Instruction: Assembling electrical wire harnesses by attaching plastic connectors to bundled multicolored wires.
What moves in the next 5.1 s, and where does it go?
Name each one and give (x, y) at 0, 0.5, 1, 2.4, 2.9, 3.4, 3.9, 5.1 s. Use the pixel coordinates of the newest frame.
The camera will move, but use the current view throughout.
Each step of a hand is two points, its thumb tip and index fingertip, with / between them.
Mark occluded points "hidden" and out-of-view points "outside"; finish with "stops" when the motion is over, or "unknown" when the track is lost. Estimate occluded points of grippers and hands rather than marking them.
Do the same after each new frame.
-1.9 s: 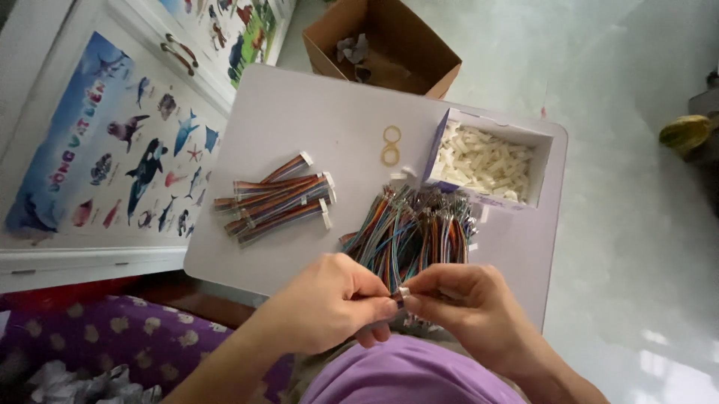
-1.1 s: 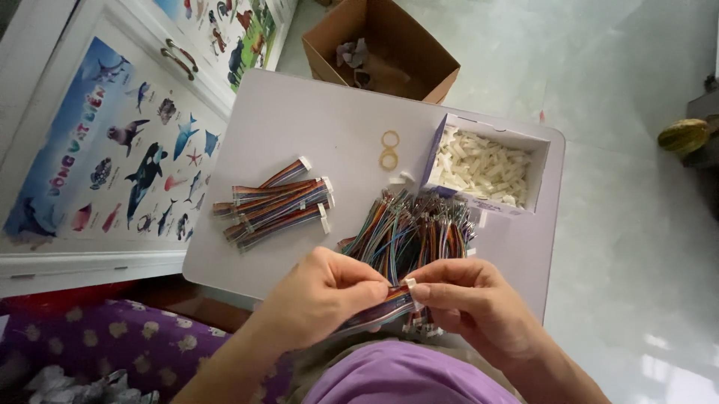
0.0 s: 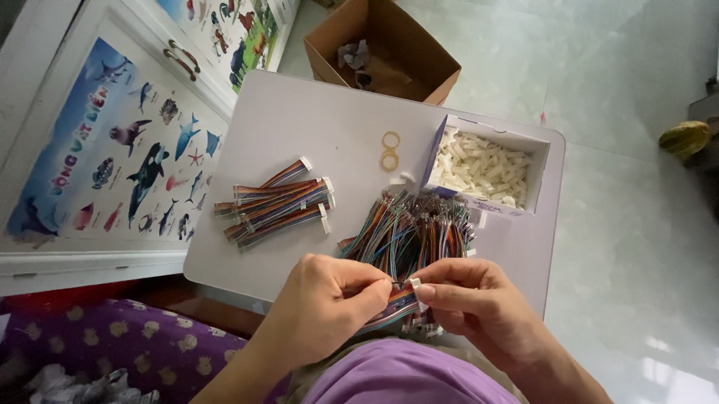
multicolored ribbon cable: (384, 311) (377, 301) (381, 288) hidden hidden hidden hidden hidden
multicolored ribbon cable: hidden hidden hidden (445, 279) (439, 290) (416, 252) (394, 252) (392, 318)
white plastic connector: (418, 293) (414, 288) (404, 281) hidden hidden hidden hidden hidden
left hand: (383, 287)/(388, 297) (394, 298)/(394, 310) (396, 289)/(386, 296) outside (391, 314)/(386, 317) (423, 313)/(439, 294) (408, 275)/(424, 281) (422, 279)/(427, 290)
right hand: (427, 288)/(415, 284) (423, 287)/(412, 283) (413, 281)/(405, 278) (430, 315)/(453, 305) (456, 320)/(449, 329) (429, 320)/(414, 323) (421, 332)/(414, 339) (436, 254)/(411, 268)

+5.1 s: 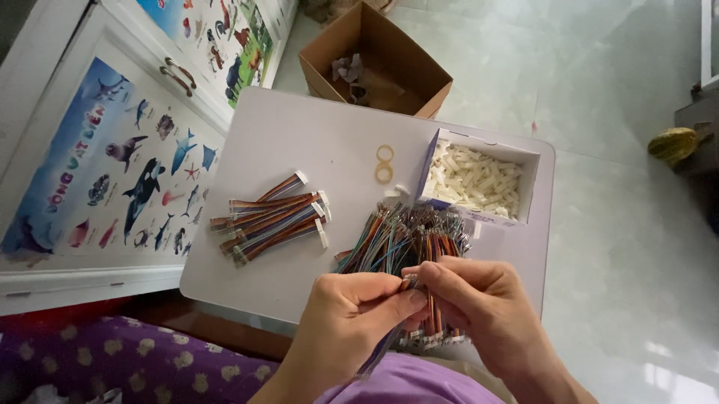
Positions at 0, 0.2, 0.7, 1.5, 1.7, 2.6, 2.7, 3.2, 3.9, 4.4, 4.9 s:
multicolored ribbon cable: (389, 334) (384, 345) (357, 322) (359, 351) (344, 362) (347, 356) (347, 355) (346, 356) (342, 353) (342, 346) (351, 347)
white plastic connector: hidden hidden (427, 290) (416, 317) (413, 326) (415, 325) (414, 325) (414, 325) (414, 323) (412, 319) (405, 313)
left hand: (418, 295)/(423, 306) (419, 296)/(428, 308) (385, 279)/(398, 283) (406, 325)/(415, 332) (397, 339)/(399, 350) (397, 336)/(397, 348) (399, 334)/(397, 348) (398, 335)/(397, 349) (400, 332)/(402, 342) (398, 329)/(398, 338) (402, 329)/(399, 337)
right hand: (432, 269)/(407, 283) (421, 275)/(405, 284) (441, 282)/(406, 261) (425, 313)/(412, 308) (423, 324)/(412, 311) (427, 321)/(412, 308) (428, 321)/(412, 310) (426, 322)/(412, 309) (426, 320)/(412, 307) (425, 318)/(413, 306) (413, 318)/(403, 307)

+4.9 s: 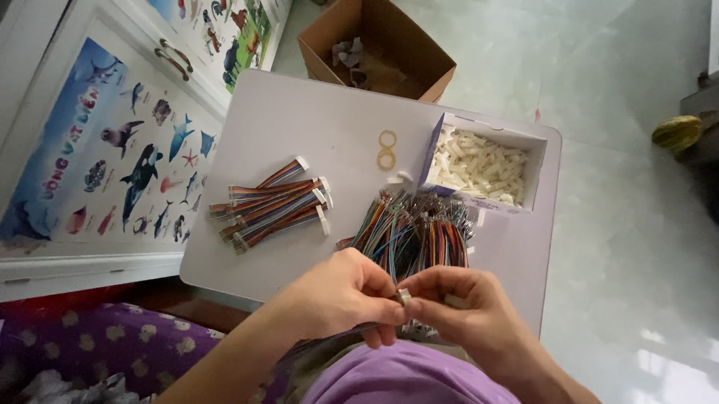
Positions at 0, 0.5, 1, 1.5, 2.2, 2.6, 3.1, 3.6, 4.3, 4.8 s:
multicolored ribbon cable: (351, 330) (378, 301) (380, 288) (291, 197) (278, 199) stops
multicolored ribbon cable: hidden hidden hidden hidden hidden (395, 236) (386, 247) (377, 241) (397, 326) (393, 331)
white plastic connector: (404, 297) (401, 295) (403, 281) (320, 181) hidden hidden hidden hidden hidden hidden
left hand: (402, 313)/(398, 321) (394, 305)/(394, 315) (396, 293)/(391, 301) (324, 202)/(312, 171) (422, 313)/(422, 297) (392, 260)/(387, 233) (410, 300)/(426, 293) (404, 271)/(414, 277) (425, 280)/(434, 290) (425, 286)/(434, 296)
right hand: (412, 302)/(403, 291) (405, 298)/(399, 292) (409, 282)/(403, 273) (472, 279)/(467, 291) (459, 281)/(464, 274) (473, 267)/(465, 269) (421, 305)/(413, 323) (410, 306)/(411, 326) (445, 240)/(412, 261) (449, 247)/(410, 262)

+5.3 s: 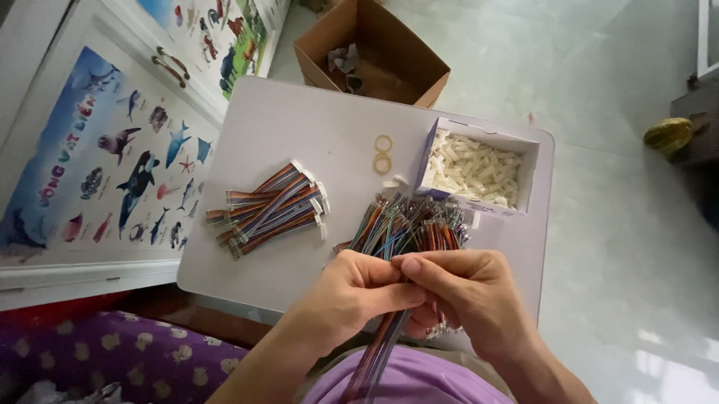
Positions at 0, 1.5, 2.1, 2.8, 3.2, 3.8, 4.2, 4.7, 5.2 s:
multicolored ribbon cable: (383, 341) (359, 344) (346, 347) (346, 342) (346, 338) (350, 335) (363, 338) (389, 298) (298, 228)
white plastic connector: hidden hidden (425, 315) (423, 310) (419, 308) (418, 302) (416, 301) (418, 287) (343, 215)
left hand: (422, 288)/(430, 304) (406, 309)/(416, 313) (408, 328)/(407, 339) (408, 323)/(405, 333) (407, 324)/(405, 330) (409, 319)/(405, 328) (403, 316)/(403, 331) (411, 303)/(400, 316) (337, 224)/(333, 221)
right hand: (418, 261)/(400, 267) (423, 313)/(401, 312) (438, 309)/(416, 309) (434, 307)/(421, 300) (430, 305)/(416, 303) (427, 302)/(415, 299) (425, 305)/(415, 303) (426, 291)/(416, 289) (463, 250)/(451, 255)

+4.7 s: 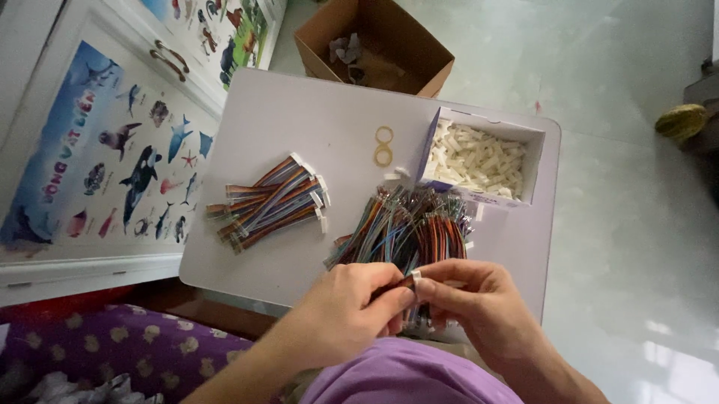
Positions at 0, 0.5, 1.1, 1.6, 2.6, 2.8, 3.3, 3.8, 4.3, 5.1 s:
multicolored ribbon cable: (388, 292) (296, 222) hidden hidden hidden hidden hidden hidden hidden hidden
multicolored ribbon cable: hidden hidden (418, 272) (395, 236) (370, 280) (388, 312) (385, 320) (386, 329) (365, 335) (349, 343)
white plastic connector: (417, 281) (341, 209) hidden hidden hidden hidden hidden hidden hidden hidden
white plastic connector: hidden hidden hidden hidden hidden hidden hidden hidden (418, 267) (425, 308)
left hand: (409, 296)/(399, 309) (336, 217)/(332, 215) (408, 300)/(413, 288) (410, 299)/(402, 249) (351, 217)/(367, 216) (409, 270)/(422, 270) (419, 284)/(431, 297) (419, 284)/(437, 302) (398, 297)/(406, 309) (405, 319)/(409, 334)
right hand: (425, 284)/(415, 282) (464, 242)/(451, 247) (441, 280)/(439, 302) (433, 285)/(419, 296) (408, 345)/(400, 343) (447, 255)/(415, 265) (430, 258)/(413, 267) (426, 258)/(408, 264) (436, 269)/(412, 262) (437, 302)/(415, 295)

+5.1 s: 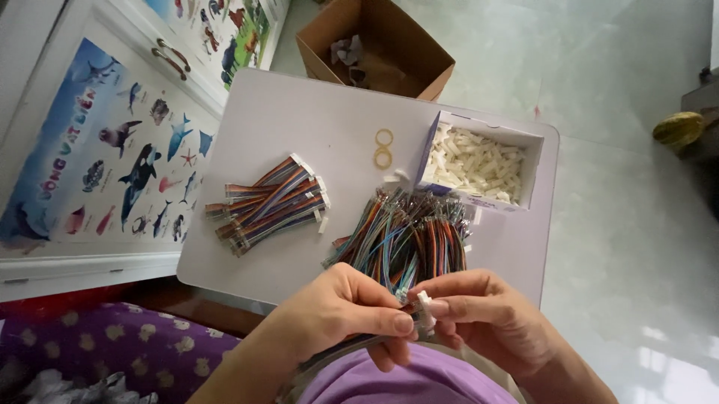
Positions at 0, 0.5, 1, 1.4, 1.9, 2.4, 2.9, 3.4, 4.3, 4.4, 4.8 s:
multicolored ribbon cable: (351, 343) (349, 342) (351, 337) (354, 332) (370, 321) (381, 287) (288, 202) stops
multicolored ribbon cable: hidden hidden hidden hidden hidden hidden hidden hidden (400, 243) (401, 247) (382, 262)
white plastic connector: (426, 309) (424, 308) (421, 304) (414, 299) (412, 296) (409, 277) (327, 185) (333, 182) stops
left hand: (406, 320)/(409, 335) (402, 318)/(407, 333) (405, 316)/(406, 330) (404, 312)/(409, 320) (399, 307)/(399, 328) (402, 294)/(394, 308) (316, 202)/(305, 174) (409, 300)/(391, 279) (414, 290)/(433, 287) (411, 270)/(426, 278) (359, 202)/(380, 208)
right hand: (437, 303)/(415, 296) (438, 302)/(419, 293) (435, 302)/(417, 293) (423, 302)/(411, 294) (420, 302)/(411, 295) (418, 282)/(409, 277) (485, 228)/(471, 229) (427, 272)/(404, 291) (415, 316)/(414, 331) (411, 318)/(416, 336) (412, 334)/(404, 345)

